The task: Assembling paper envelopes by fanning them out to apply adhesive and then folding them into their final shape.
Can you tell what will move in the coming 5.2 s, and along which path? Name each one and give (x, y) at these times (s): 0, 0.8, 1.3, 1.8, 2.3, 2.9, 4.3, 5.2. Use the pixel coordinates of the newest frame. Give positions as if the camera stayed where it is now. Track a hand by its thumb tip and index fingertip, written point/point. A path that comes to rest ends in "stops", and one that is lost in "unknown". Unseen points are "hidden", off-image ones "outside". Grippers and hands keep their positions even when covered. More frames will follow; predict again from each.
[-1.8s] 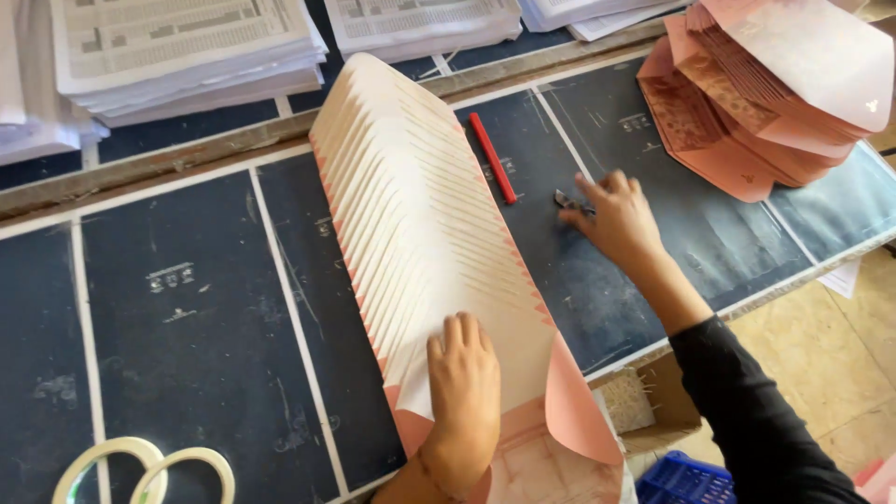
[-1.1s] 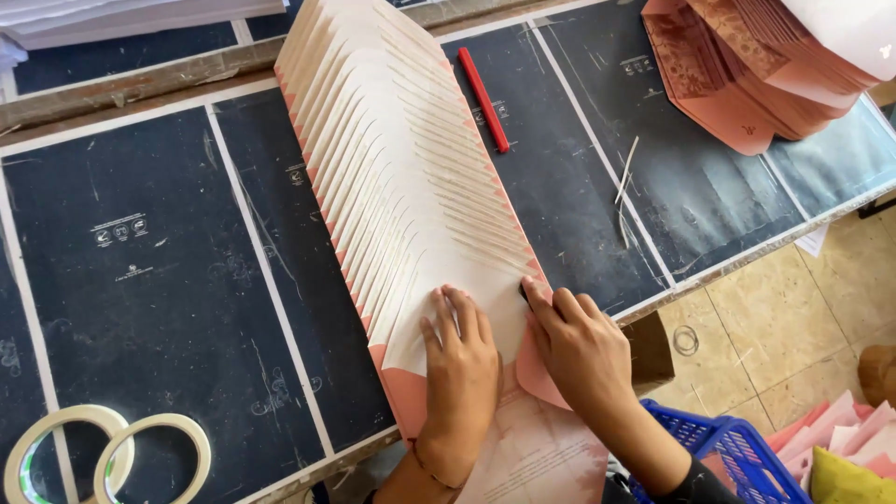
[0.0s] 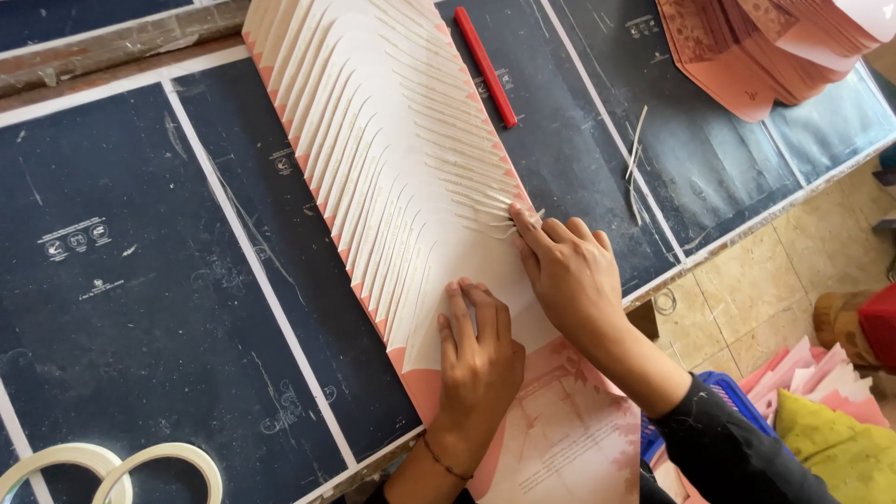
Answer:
bunch of white tape backing strips: (501, 213) (443, 124) (412, 78) (381, 6) outside (287, 27) (355, 81) outside
left hand: (493, 331)/(478, 285) (462, 300)/(474, 295) (465, 318)/(435, 181) (468, 312)/(440, 180) (468, 316)/(441, 175) (472, 317)/(443, 177) (475, 278)/(452, 243) (467, 323)/(481, 323)

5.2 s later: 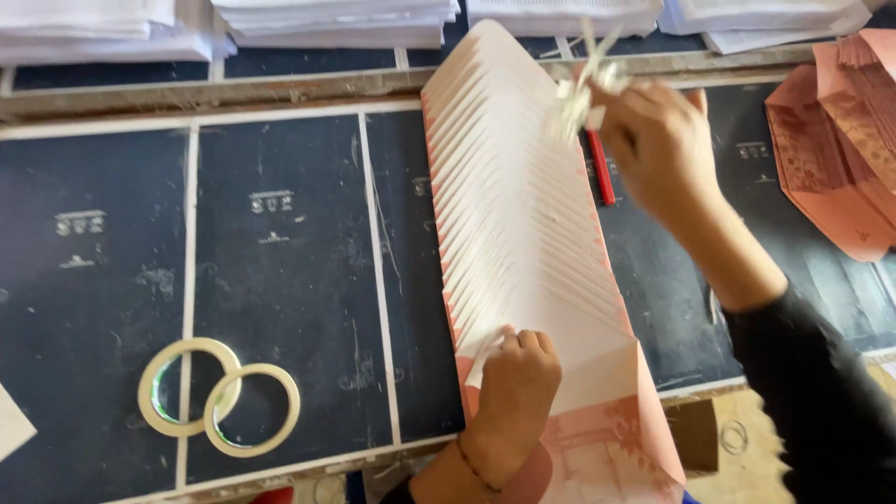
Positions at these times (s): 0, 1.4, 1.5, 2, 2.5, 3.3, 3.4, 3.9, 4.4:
bunch of white tape backing strips: (581, 91) (565, 166) (520, 260) (521, 281) (818, 422) hidden hidden hidden hidden
left hand: (523, 356)/(535, 359) (551, 410)/(538, 367) (553, 408)/(537, 366) (563, 407)/(540, 366) (615, 413)/(550, 351) (630, 428)/(540, 349) (606, 412)/(542, 349) (632, 427)/(573, 337) (607, 415)/(566, 329)
right hand: (597, 116)/(614, 139) (590, 210)/(549, 167) (537, 257)/(513, 244) (541, 288)/(515, 267) (817, 430)/(809, 429) (822, 318)/(801, 305) (736, 250)/(740, 248) (560, 76)/(561, 87) (594, 123)/(580, 81)

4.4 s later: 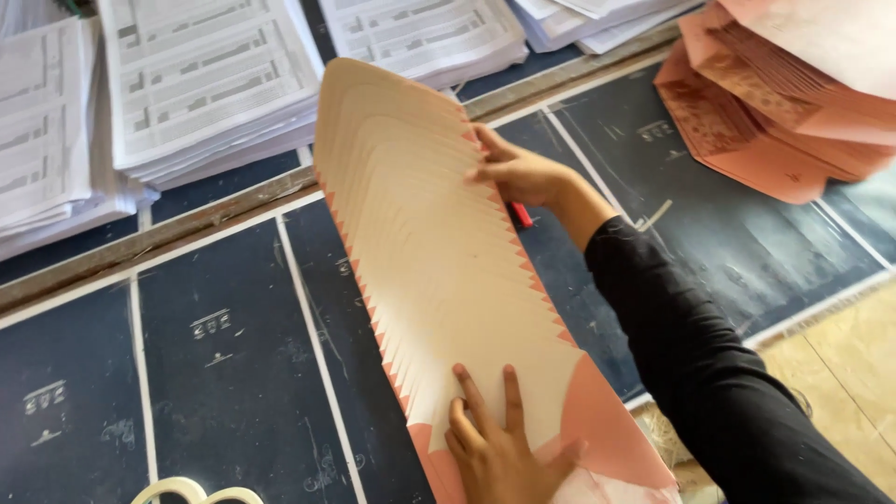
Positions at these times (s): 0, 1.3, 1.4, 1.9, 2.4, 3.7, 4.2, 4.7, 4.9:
fanned stack of pink envelopes: (455, 301) (613, 323) (601, 327) (592, 332) (592, 340) (628, 312) (626, 307) (624, 303) (619, 318)
left hand: (584, 441)/(509, 366) outside/(484, 395) (564, 498)/(485, 401) outside/(484, 412) (560, 502)/(483, 409) unknown
right hand: (468, 166)/(450, 131) (686, 331)/(657, 295) (673, 337)/(625, 305) (654, 330)/(612, 316) (558, 427)/(511, 382) (573, 381)/(531, 351) unknown

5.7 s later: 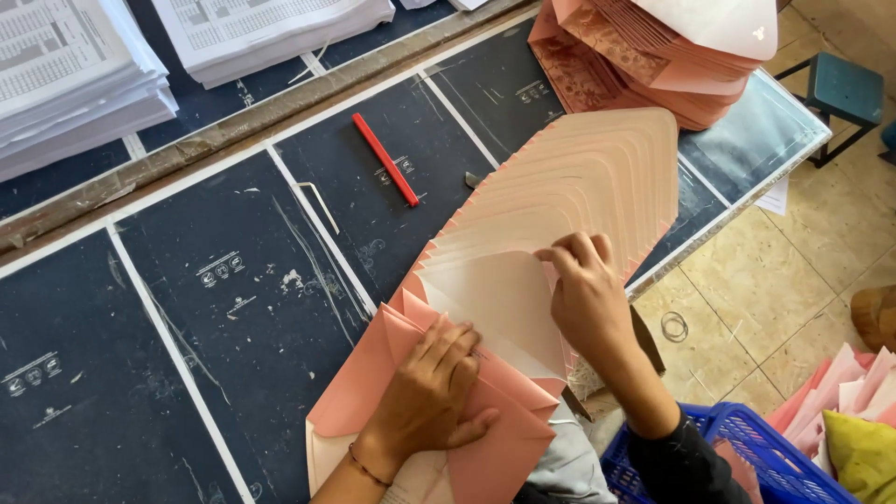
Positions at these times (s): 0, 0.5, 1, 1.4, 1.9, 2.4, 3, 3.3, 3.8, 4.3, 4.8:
left hand: (503, 409)/(476, 365) (493, 443)/(469, 390) (514, 386)/(491, 340) (493, 429)/(478, 379) (517, 374)/(498, 327) (501, 409)/(479, 365) (523, 365)/(509, 318) (521, 358)/(512, 312) (518, 355)/(509, 309) (520, 352)/(508, 308) (516, 390)/(496, 351)
right hand: (569, 271)/(540, 258) (468, 378)/(425, 339) (576, 259)/(545, 251) (463, 363)/(434, 319) (581, 245)/(547, 236) (451, 354)/(431, 314) (587, 241)/(558, 225) (586, 240)/(556, 234) (559, 250)/(559, 240) (507, 296)/(514, 286) (459, 353)/(433, 305)

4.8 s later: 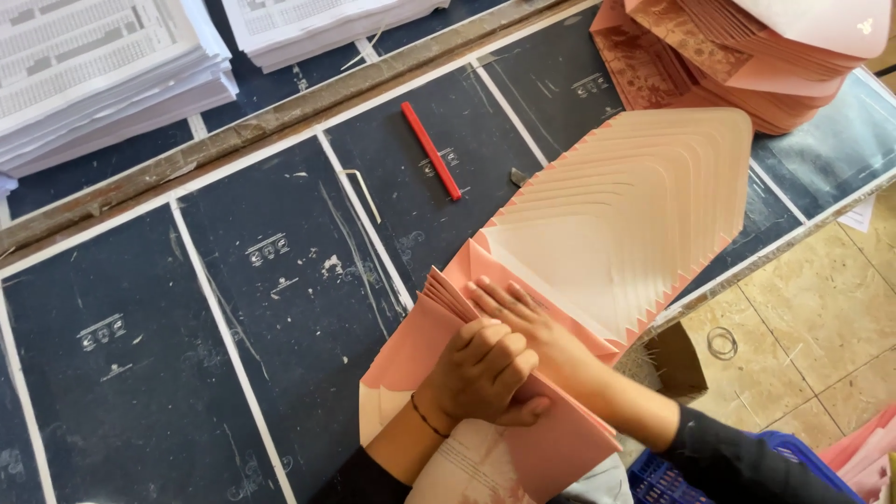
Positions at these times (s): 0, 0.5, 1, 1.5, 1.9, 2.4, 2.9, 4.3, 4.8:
fanned stack of pink envelopes: (546, 294) (554, 290) (558, 290) (573, 278) (574, 279) (570, 271) (576, 271) (566, 253) (564, 253)
left hand: (547, 399)/(529, 356) (573, 350)/(557, 299) (563, 393)/(540, 341) (578, 344)/(561, 299) (588, 339)/(555, 313) (590, 321)/(569, 289) (599, 309)/(574, 288) (593, 274)/(587, 288) (611, 302)/(598, 272)
right hand: (490, 352)/(467, 301) (632, 229)/(616, 233) (509, 332)/(490, 290) (654, 228)/(625, 200) (592, 254)/(555, 237) (600, 244)/(583, 226) (634, 220)/(610, 225) (616, 225)/(582, 209) unknown

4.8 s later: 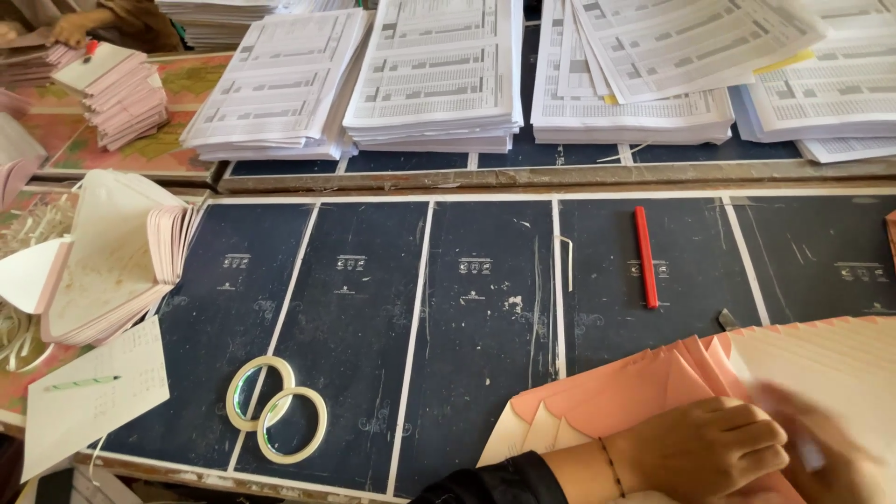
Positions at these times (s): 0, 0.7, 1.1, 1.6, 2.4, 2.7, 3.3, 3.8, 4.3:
fanned stack of pink envelopes: (742, 413) (756, 425) (753, 432) (756, 428) (764, 431) (774, 424) (778, 422) (757, 423) (791, 423)
left hand: (780, 494)/(774, 456) (787, 494)/(765, 467) (784, 480)/(771, 454) (786, 487)/(775, 449) (825, 498)/(814, 446) (819, 499)/(790, 461) (824, 490)/(806, 451) (842, 490)/(840, 448) (847, 498)/(829, 459)

